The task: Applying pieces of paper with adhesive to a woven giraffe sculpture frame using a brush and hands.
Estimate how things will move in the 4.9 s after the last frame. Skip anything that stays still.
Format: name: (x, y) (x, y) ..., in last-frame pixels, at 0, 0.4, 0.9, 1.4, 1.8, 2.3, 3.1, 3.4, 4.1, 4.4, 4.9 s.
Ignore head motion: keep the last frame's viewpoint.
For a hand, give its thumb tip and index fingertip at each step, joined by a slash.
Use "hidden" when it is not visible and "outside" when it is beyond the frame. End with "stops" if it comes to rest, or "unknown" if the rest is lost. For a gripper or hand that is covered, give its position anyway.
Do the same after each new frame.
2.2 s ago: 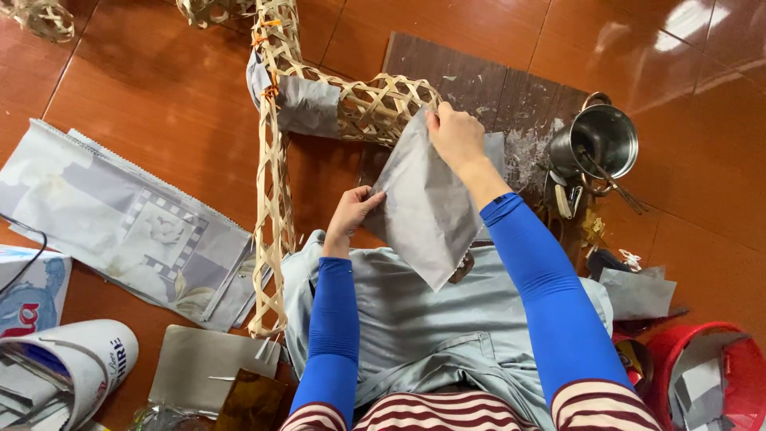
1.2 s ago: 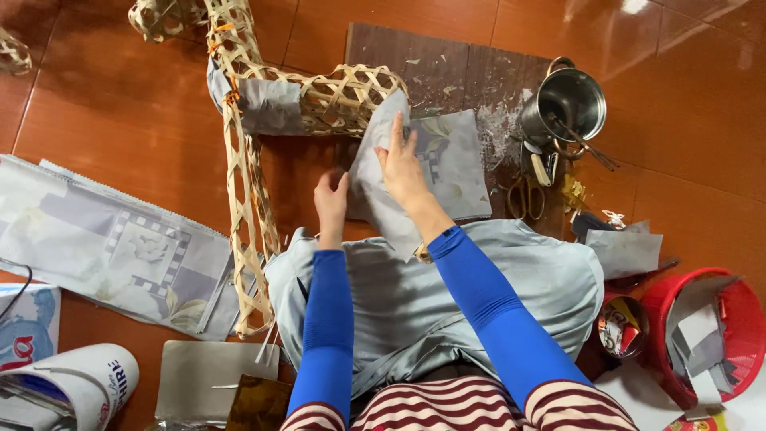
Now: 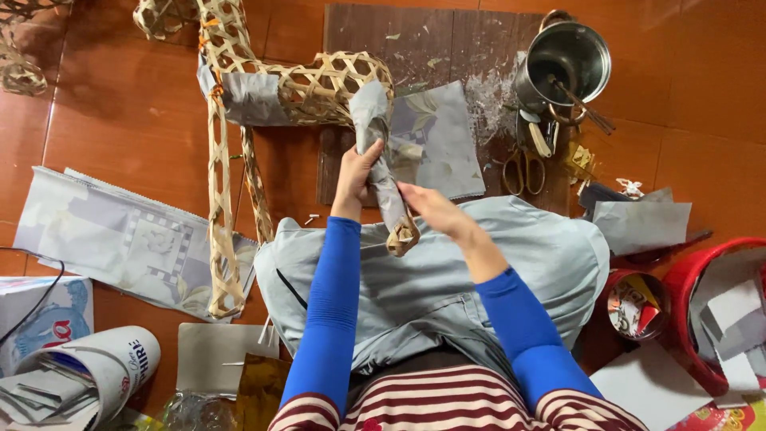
woven bamboo giraffe frame: (278, 96) (275, 93) (272, 93) (269, 92) (266, 93) (266, 107) (263, 108) (241, 102) (224, 87) stops
gray patterned paper sheet: (378, 162) (376, 155) (369, 135) (363, 120) (367, 141) (366, 159) (361, 164) (341, 144) (324, 130) stops
gray patterned paper sheet: (433, 141) (433, 141) (433, 141) (433, 141) (433, 141) (433, 141) (433, 141) (433, 141) (428, 159) stops
left hand: (380, 141)/(380, 139) (375, 139)/(378, 140) (372, 136)/(377, 133) (342, 132)/(377, 133) (367, 138)/(342, 123) (359, 143)/(347, 124) (351, 142)/(344, 134) (332, 134)/(312, 121) (420, 212)/(403, 193) (411, 206)/(406, 202) (414, 207)/(415, 198)
right hand: (406, 186)/(396, 181) (403, 161)/(391, 159) (380, 147)/(378, 130) (346, 176)/(364, 136) (389, 171)/(372, 167) (397, 215)/(381, 224) (386, 237)/(379, 227) (395, 227)/(385, 218) (426, 200)/(423, 181) (428, 192)/(426, 187) (507, 141)/(509, 138)

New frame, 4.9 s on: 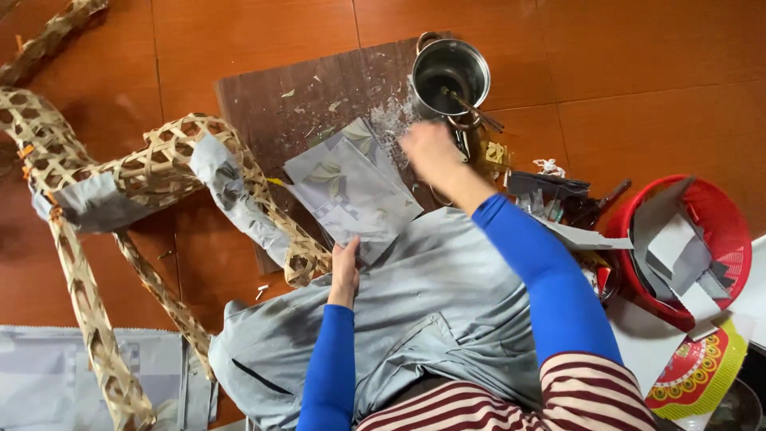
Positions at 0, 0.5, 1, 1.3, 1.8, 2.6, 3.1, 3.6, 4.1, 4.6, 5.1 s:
gray patterned paper sheet: (349, 195) (356, 192) (353, 185) (352, 181) (352, 182) (342, 182) (342, 181) (340, 176) (340, 177) (342, 187) (356, 189)
wooden glue brush: (474, 110) (461, 101) (410, 179) (340, 186) (299, 199) (401, 188) (317, 182) (374, 183) (367, 186) (360, 149) (419, 100)
right hand: (410, 152)/(412, 149) (473, 111)/(475, 105) (442, 190)/(426, 177) (379, 201)/(361, 185) (354, 216)/(333, 198) (428, 217)/(428, 207) (369, 217)/(355, 191) (399, 226)/(397, 200) (401, 221)/(392, 193) (388, 181)/(383, 168) (428, 136)/(419, 142)

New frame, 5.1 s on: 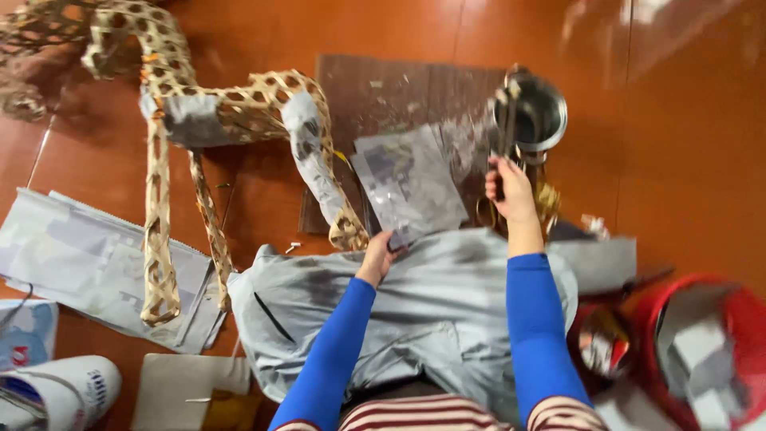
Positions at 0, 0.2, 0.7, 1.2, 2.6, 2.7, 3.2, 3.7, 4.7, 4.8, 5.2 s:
woven bamboo giraffe frame: (217, 115) (217, 115) (217, 115) (192, 117) stops
gray patterned paper sheet: (409, 183) (404, 179) (386, 207) (438, 218) (360, 199) (336, 188) (320, 193) (315, 176) (342, 176) (343, 176) (350, 176)
wooden glue brush: (506, 122) (514, 132) (487, 147) stops
left hand: (390, 228)/(398, 225) (385, 221)/(395, 221) (343, 234)/(351, 236) (145, 229)/(154, 226) (290, 203)/(313, 202) (296, 200)/(311, 199) (275, 192)/(269, 188) (289, 166)/(283, 160) (300, 165)/(287, 142) (302, 166)/(288, 144) (303, 175)/(289, 155)
right hand: (500, 158)/(489, 160) (533, 143)/(504, 140) (429, 193)/(422, 186) (472, 219)/(468, 211) (317, 163)/(320, 165) (303, 164)/(314, 164) (277, 159)/(290, 151) (331, 190)/(367, 173) (376, 167)/(375, 136) (382, 156)/(377, 114) (317, 199)/(300, 165)

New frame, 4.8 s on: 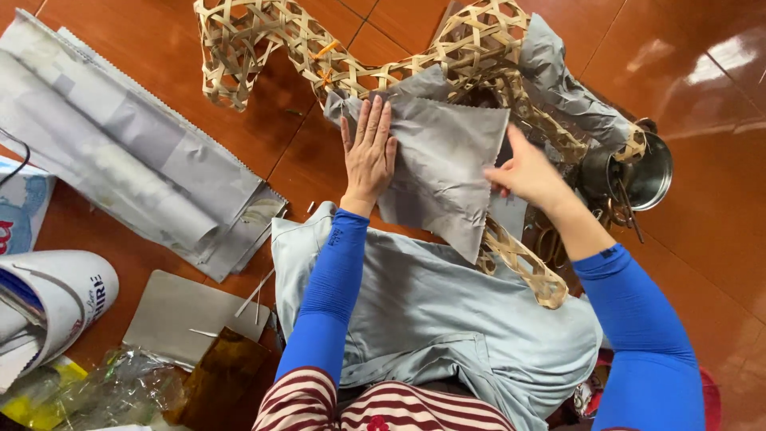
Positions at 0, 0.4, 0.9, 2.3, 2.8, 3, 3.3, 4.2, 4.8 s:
woven bamboo giraffe frame: (426, 77) (426, 77) (426, 77) (399, 66) (393, 75) (391, 84) (398, 91) (416, 114) (413, 116)
gray patterned paper sheet: (436, 168) (442, 169) (413, 187) (385, 145) (361, 138) (347, 138) (350, 144) (373, 188) (374, 170)
left hand: (392, 135)/(387, 103) (384, 143)/(377, 113) (380, 134)/(365, 106) (376, 120)/(334, 92) (372, 154)/(381, 140) (388, 184)/(411, 162) (386, 174)/(402, 163) (384, 134)/(389, 143) (367, 130)/(387, 134)
right hand: (490, 167)/(502, 119) (393, 178)/(394, 136) (397, 170)/(391, 154) (429, 154)/(413, 142) (382, 150)/(375, 141) (359, 170)/(354, 139) (360, 180)/(370, 155) (410, 225)/(407, 232) (462, 270)/(431, 284)

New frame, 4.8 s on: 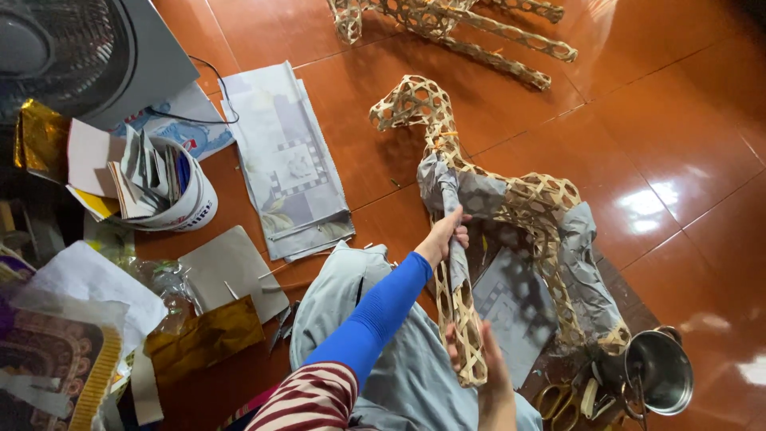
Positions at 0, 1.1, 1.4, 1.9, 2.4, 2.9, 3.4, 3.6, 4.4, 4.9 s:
woven bamboo giraffe frame: (504, 198) (550, 34) (448, 107) (454, 119) stops
gray patterned paper sheet: (454, 224) (474, 199) stops
gray patterned paper sheet: (515, 311) (515, 311) (515, 311) (515, 311) (515, 311) (515, 311) (517, 292) (524, 299) (505, 286) (497, 282)
wooden glue brush: (642, 397) (642, 397) (642, 397) (642, 397) (642, 397) (642, 397) (653, 386) (644, 392) (565, 350) (484, 270)
left hand: (459, 205)/(469, 218) (439, 205)/(459, 170) (472, 204)/(474, 180) (458, 298)/(461, 304) (448, 300)/(450, 298) (450, 318)/(446, 299) (447, 294)/(445, 286) (450, 293)/(448, 292) (439, 289)/(443, 283) (439, 285)/(442, 290)
right hand: (483, 317)/(450, 319) (507, 305)/(500, 291) (462, 332)/(457, 323) (449, 336)/(442, 334) (447, 327)/(447, 329) (560, 372)/(571, 370) (611, 411)/(636, 411) (620, 413)/(634, 417) (541, 402)/(550, 383) (456, 316)/(477, 295)

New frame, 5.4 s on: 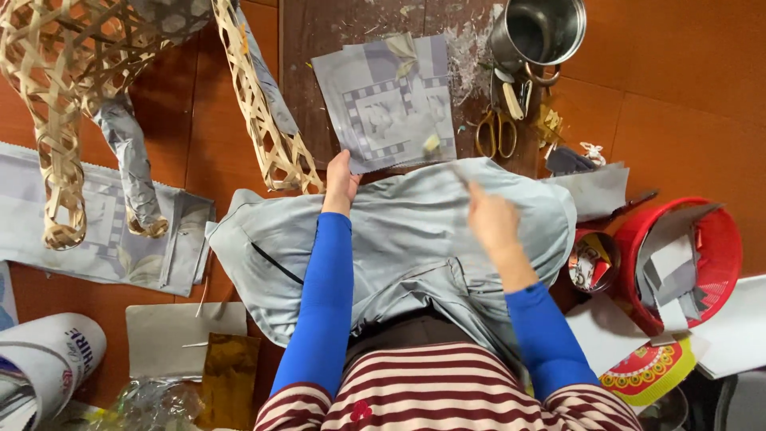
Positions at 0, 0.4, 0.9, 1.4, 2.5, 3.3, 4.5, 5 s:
woven bamboo giraffe frame: (122, 26) (122, 26) (122, 26) (122, 26) (122, 26) (122, 26) (196, 0) (219, 16)
gray patterned paper sheet: (381, 104) (374, 99) (370, 97) (374, 104) (390, 84) (390, 81) (429, 198) (345, 118)
wooden glue brush: (450, 163) (440, 149) (359, 80) (451, 108) hidden hidden hidden hidden
left hand: (346, 149)/(355, 145) (350, 146)/(356, 144) (341, 149)/(348, 147) (342, 154)/(342, 152) (351, 128)/(356, 123) (362, 127)/(370, 133) (339, 85)/(328, 65) (267, 66)/(270, 43)
right hand: (467, 201)/(462, 185) (455, 181)/(448, 165) (387, 117)/(379, 96) (456, 146)/(448, 135) (453, 152)/(445, 140) (394, 153)/(389, 124) (364, 118)/(354, 116) outside

